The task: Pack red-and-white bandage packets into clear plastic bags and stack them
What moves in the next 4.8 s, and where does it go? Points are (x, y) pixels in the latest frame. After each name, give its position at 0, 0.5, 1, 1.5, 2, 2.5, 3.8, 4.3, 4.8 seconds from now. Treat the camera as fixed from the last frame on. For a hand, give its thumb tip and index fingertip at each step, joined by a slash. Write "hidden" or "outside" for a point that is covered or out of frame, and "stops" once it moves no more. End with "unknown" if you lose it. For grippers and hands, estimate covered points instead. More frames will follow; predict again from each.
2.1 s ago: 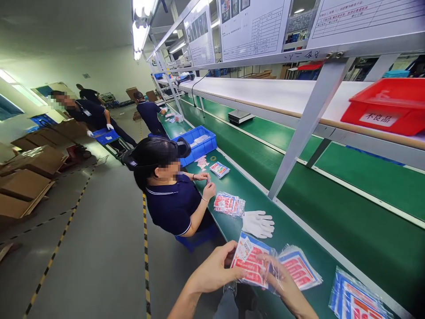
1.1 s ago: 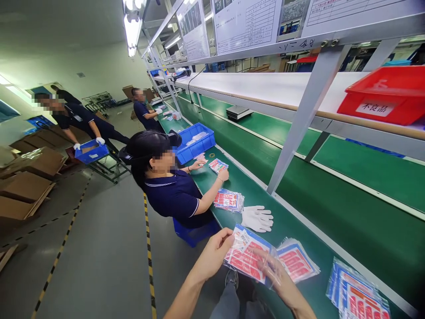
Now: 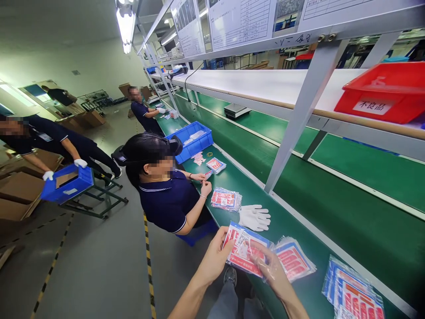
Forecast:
clear bag with red-and-blue printed sheet: (248, 251) (250, 252) (260, 258) (292, 271) (321, 293) (330, 286) (316, 307) (320, 313) (312, 304)
left hand: (236, 239)/(238, 235) (244, 242)/(245, 232) (257, 245)/(256, 236) (296, 254)/(296, 253) (329, 285)/(317, 271) (313, 285)/(302, 258) (332, 316)/outside (336, 317)/outside (327, 305)/(329, 317)
right hand: (251, 253)/(245, 243) (255, 259)/(250, 240) (270, 268)/(268, 249) outside outside outside outside outside (336, 313)/outside

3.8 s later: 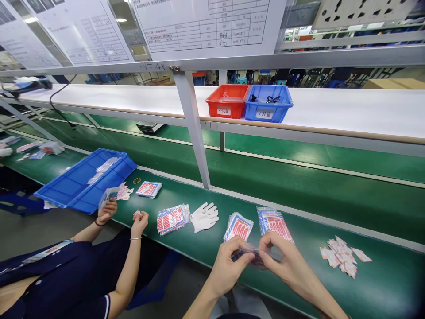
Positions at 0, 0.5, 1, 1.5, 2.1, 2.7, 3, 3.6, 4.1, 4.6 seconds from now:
clear bag with red-and-blue printed sheet: (251, 255) (252, 256) (247, 256) (247, 260) (255, 266) (329, 254) (282, 232) stops
clear bag with red-and-blue printed sheet: (239, 229) (239, 229) (239, 229) (239, 229) (239, 229) (239, 229) (239, 229) (239, 228) (238, 228) (230, 240)
left hand: (254, 254)/(255, 258) (254, 253)/(259, 258) (247, 251)/(251, 257) (241, 248)/(244, 255) (249, 249)/(250, 255) (237, 255)/(237, 262) (237, 256)/(238, 261) (237, 246)/(240, 249) (233, 229)/(236, 234) (230, 236)/(234, 242)
right hand: (261, 249)/(263, 256) (259, 253)/(260, 258) (253, 250)/(254, 257) (267, 250)/(267, 257) (264, 257)/(263, 259) (329, 243)/(331, 247) (281, 223)/(284, 222) (248, 222)/(251, 221) (242, 237)/(240, 233) (234, 250)/(230, 240)

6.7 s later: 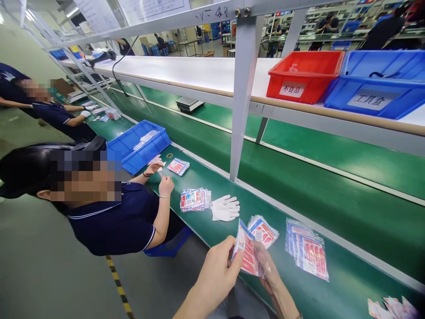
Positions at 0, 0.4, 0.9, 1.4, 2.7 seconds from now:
clear bag with red-and-blue printed sheet: (250, 253) (243, 249) (245, 254) (238, 254) (243, 258)
left hand: (243, 251)/(240, 262) (235, 238)/(238, 244) (233, 244)/(234, 253) (227, 236)/(230, 236) (241, 248)/(239, 241)
right hand: (259, 252)/(248, 246) (252, 257)/(248, 251) (257, 257)/(247, 252) (249, 255)/(244, 250) (246, 256)/(251, 260)

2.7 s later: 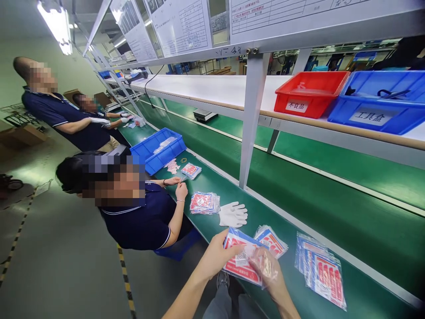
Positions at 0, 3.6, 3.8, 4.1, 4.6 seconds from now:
clear bag with red-and-blue printed sheet: (246, 258) (237, 246) (240, 252) (246, 255) (249, 254)
left hand: (245, 247)/(243, 242) (215, 257)/(216, 234) (218, 258)/(223, 241) (229, 259)/(232, 257) (236, 263)/(238, 268)

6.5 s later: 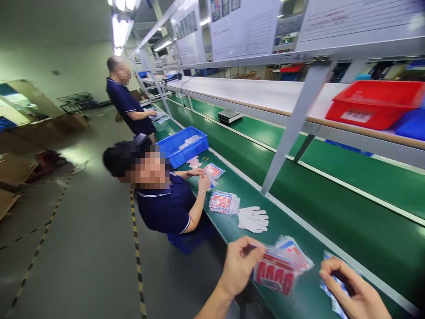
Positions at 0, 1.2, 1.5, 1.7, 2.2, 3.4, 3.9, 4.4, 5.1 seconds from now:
clear bag with red-and-blue printed sheet: (275, 271) outside stops
clear bag with red-and-blue printed sheet: (294, 255) (291, 260) (301, 257) (301, 258) (296, 256) (284, 261) (294, 268) (298, 274) (295, 270)
left hand: (264, 250)/(266, 252) (282, 280)/(278, 289) (289, 278)/(284, 286) (297, 265)/(293, 269) (290, 253)/(293, 261) (297, 277)/(295, 285) (279, 250)/(283, 257) (303, 275)/(297, 283) (295, 264)/(295, 271)
right hand: (319, 275)/(321, 277) (307, 258)/(310, 261) (317, 261)/(320, 268) (309, 267)/(315, 274) (296, 289)/(290, 273) (298, 287)/(285, 278) (313, 281)/(300, 270) (314, 287)/(292, 276) (304, 281)/(291, 271)

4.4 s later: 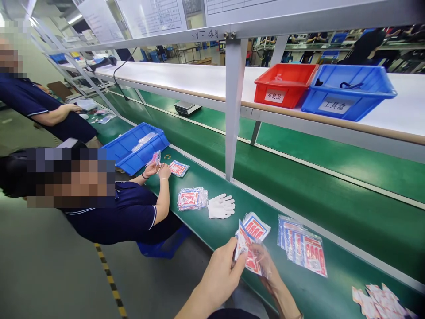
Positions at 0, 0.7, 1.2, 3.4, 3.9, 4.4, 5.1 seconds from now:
clear bag with red-and-blue printed sheet: (249, 249) (246, 247) (244, 251) (245, 258) (245, 256) (249, 247) (256, 247)
left hand: (247, 253)/(243, 262) (237, 246)/(239, 253) (237, 238)/(239, 239) (235, 244)/(239, 249) (241, 251)/(243, 243) (244, 243)/(243, 238) (237, 246)/(232, 223)
right hand: (261, 255)/(248, 250) (254, 254)/(246, 247) (249, 256)/(246, 254) (246, 253)/(246, 258) (261, 263)/(263, 269) (377, 296)/(390, 315) (266, 264)/(263, 266)

